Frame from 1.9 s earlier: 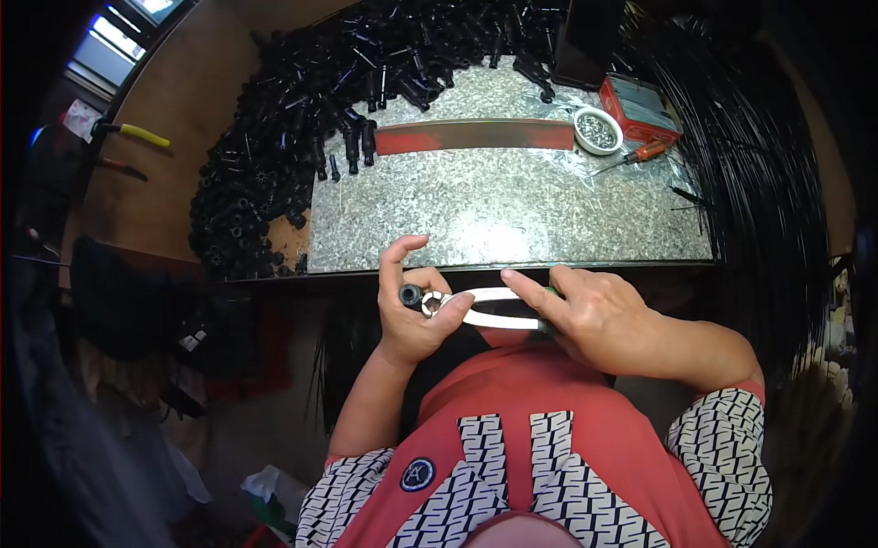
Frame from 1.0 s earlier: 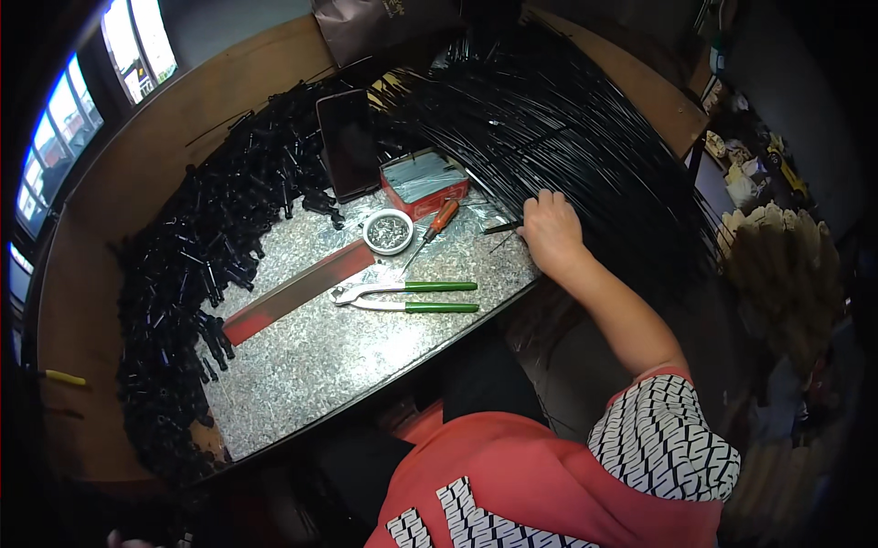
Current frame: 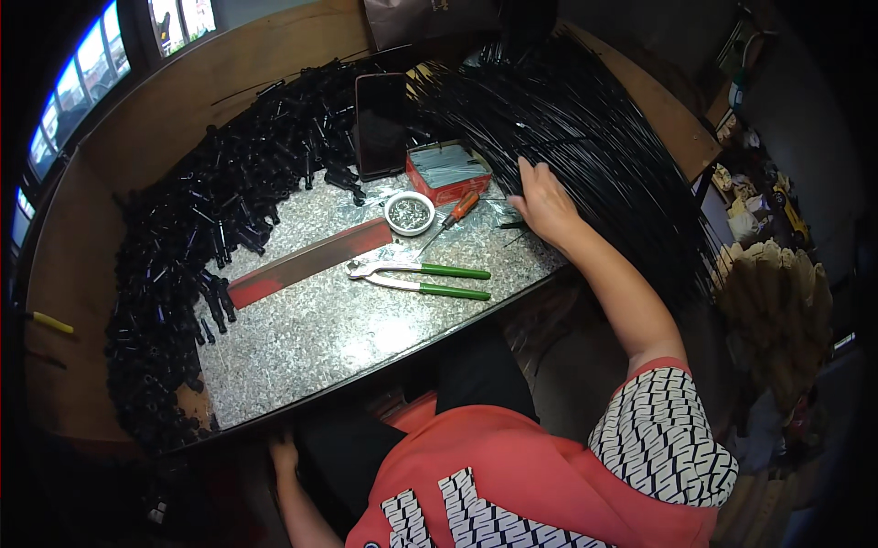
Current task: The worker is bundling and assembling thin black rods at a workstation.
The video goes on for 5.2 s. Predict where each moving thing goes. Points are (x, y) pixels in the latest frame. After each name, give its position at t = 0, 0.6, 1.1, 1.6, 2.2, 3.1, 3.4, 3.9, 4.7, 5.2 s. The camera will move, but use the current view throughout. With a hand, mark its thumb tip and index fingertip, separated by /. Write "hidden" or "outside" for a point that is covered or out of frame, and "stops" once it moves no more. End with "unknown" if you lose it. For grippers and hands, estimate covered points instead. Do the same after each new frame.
bundle of thin black rods: hidden (550, 177) (548, 174) (571, 136) (588, 99) (643, 58) (610, 43) (461, 26) (219, 127) (216, 176)
left hand: (288, 426)/(276, 429) (309, 450)/(299, 445) (310, 454)/(302, 445) (312, 457)/(302, 447) (402, 402)/(397, 380) (556, 281)/(552, 229) (522, 217)/(500, 176) (375, 172)/(368, 176) (219, 156)/(257, 136) (210, 178)/(236, 167)
right hand: (521, 193)/(530, 169) (544, 199)/(545, 193) (544, 183)/(553, 183) (570, 134)/(583, 139) (590, 102)/(588, 99) (682, 66)/(683, 64) (679, 68)/(683, 72) (545, 41)/(574, 62) (320, 99)/(346, 117) (388, 16)/(409, 28)

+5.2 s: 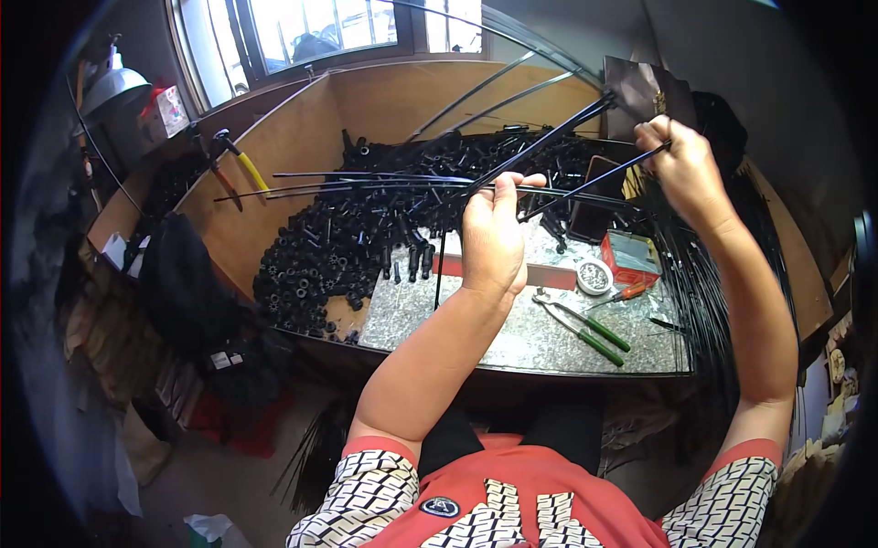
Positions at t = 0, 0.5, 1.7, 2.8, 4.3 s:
bundle of thin black rods: (501, 171) (542, 163) (488, 180) (467, 213) (485, 329)
left hand: (504, 170)/(522, 175) (482, 193)/(497, 196) (534, 196)/(548, 227) (511, 234)/(496, 212) (498, 404)/(520, 344)
right hand: (640, 128)/(649, 141) (709, 140)/(709, 134) (533, 190)/(538, 203) (505, 248)/(511, 236) (502, 402)/(498, 397)

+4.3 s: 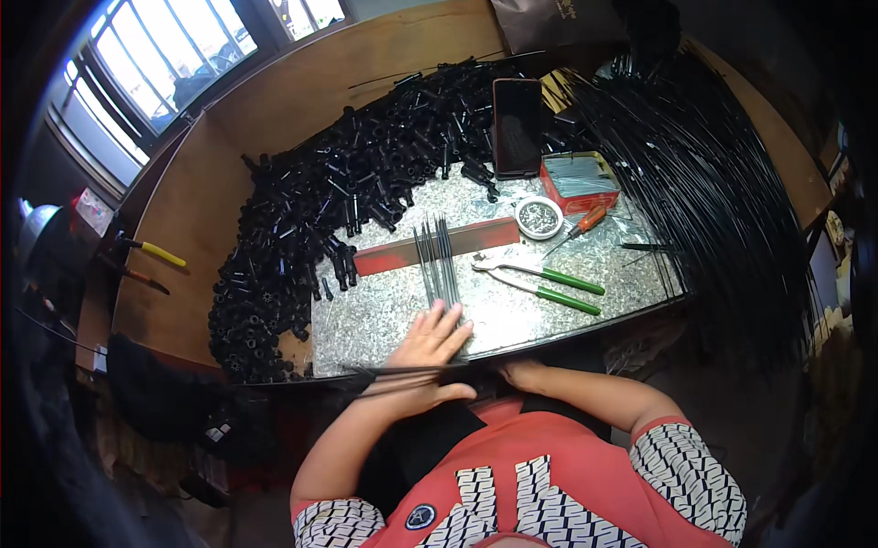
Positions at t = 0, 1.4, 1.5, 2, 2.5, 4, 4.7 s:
bundle of thin black rods: (442, 308) (461, 314) (461, 314) (459, 327) (461, 323) hidden hidden
thin metal wire: hidden hidden hidden (572, 165) (456, 220) (451, 219) (444, 219)
left hand: (470, 393)/(472, 325) (485, 365)/(472, 302) (481, 364)/(469, 301) (487, 366)/(472, 302) (489, 376)/(471, 301) unknown
right hand: (491, 370)/(487, 364) (594, 175)/(594, 170) (598, 176)/(595, 172) (583, 171)/(584, 168) (483, 222)/(477, 216) (480, 220)/(470, 211) (473, 222)/(457, 212)

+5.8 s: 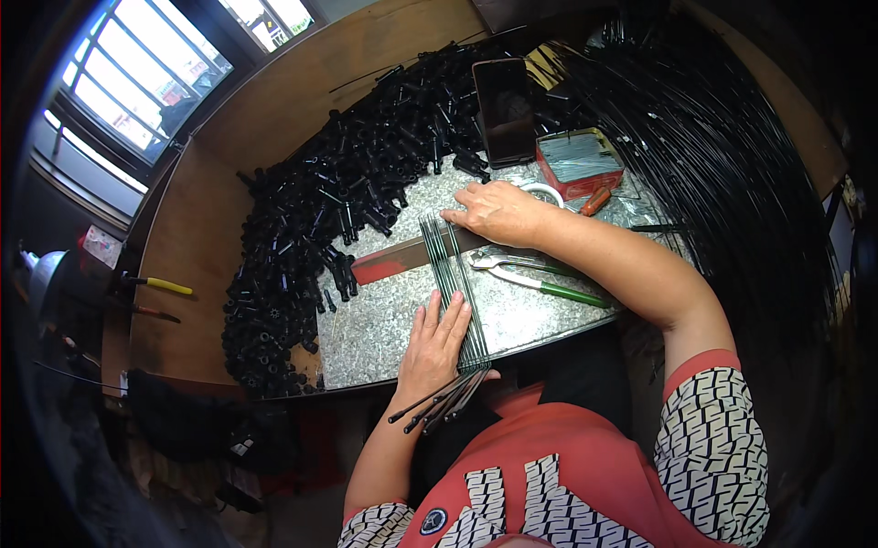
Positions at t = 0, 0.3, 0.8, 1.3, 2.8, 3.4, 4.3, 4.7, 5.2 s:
right hand: (468, 219)/(447, 211) (467, 218)/(441, 210) (466, 217)/(439, 212) (468, 218)/(451, 214) (472, 215)/(475, 213) (470, 218)/(473, 213) (456, 219)/(460, 215) (475, 193)/(471, 186) (602, 149)/(601, 151)

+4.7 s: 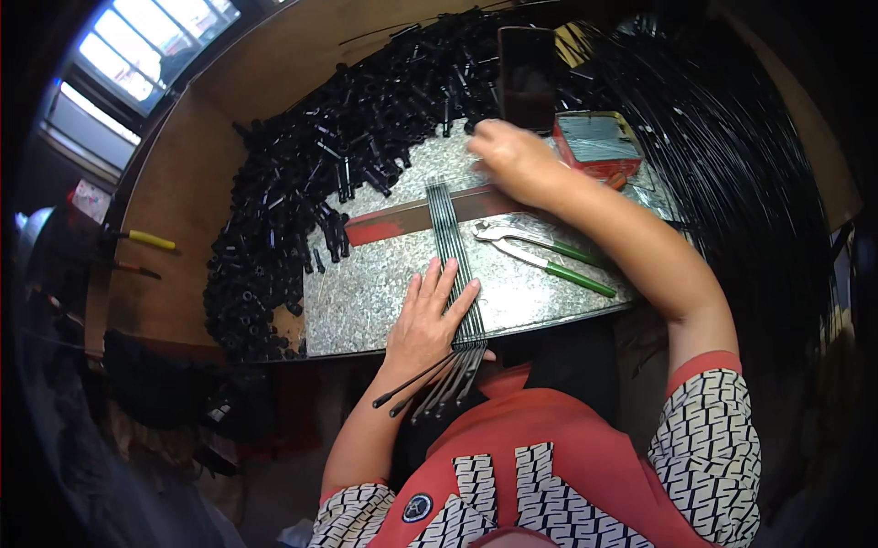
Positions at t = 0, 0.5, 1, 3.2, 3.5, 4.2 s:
left hand: (492, 356)/(477, 280) (463, 321)/(479, 279) (456, 318)/(479, 276) (493, 348)/(473, 278) stops
right hand: (487, 160)/(484, 153) (622, 136)/(620, 138) (611, 124)/(604, 119) (479, 177)/(464, 168) (479, 178)/(464, 169) (475, 183)/(472, 179)

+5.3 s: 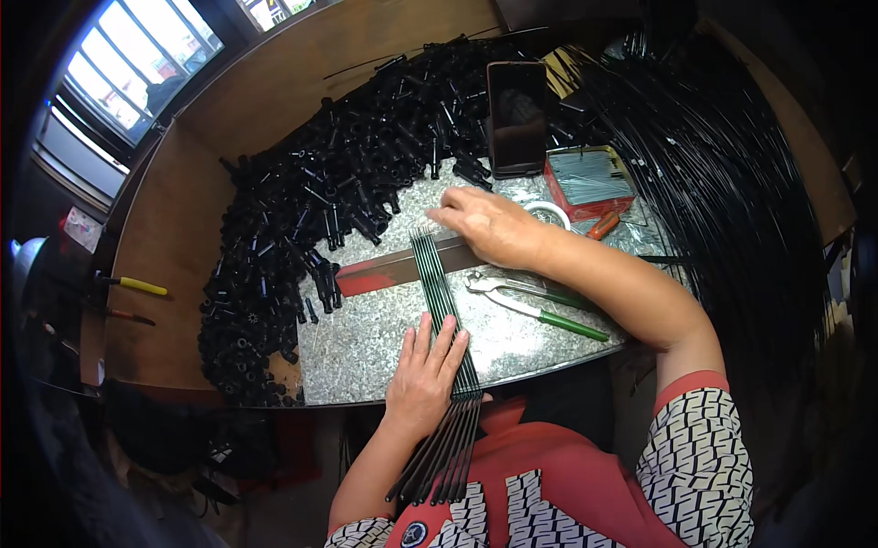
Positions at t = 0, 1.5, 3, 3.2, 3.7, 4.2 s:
bundle of thin black rods: (456, 359) (479, 398) (433, 403) (435, 405) (436, 402) (431, 408)
thin metal wire: hidden hidden (464, 403) (470, 398) (489, 406) (485, 420)
left hand: (487, 396)/(463, 333) (440, 406)/(440, 382) (460, 404)/(459, 384) (465, 409)/(465, 389) (491, 422)/(484, 389) (496, 455)/(482, 396)
right hand: (463, 228)/(432, 214) (525, 326)/(511, 311) (538, 385)/(486, 395) (544, 386)/(483, 394) (555, 384)/(524, 394) (537, 407)/(496, 417)

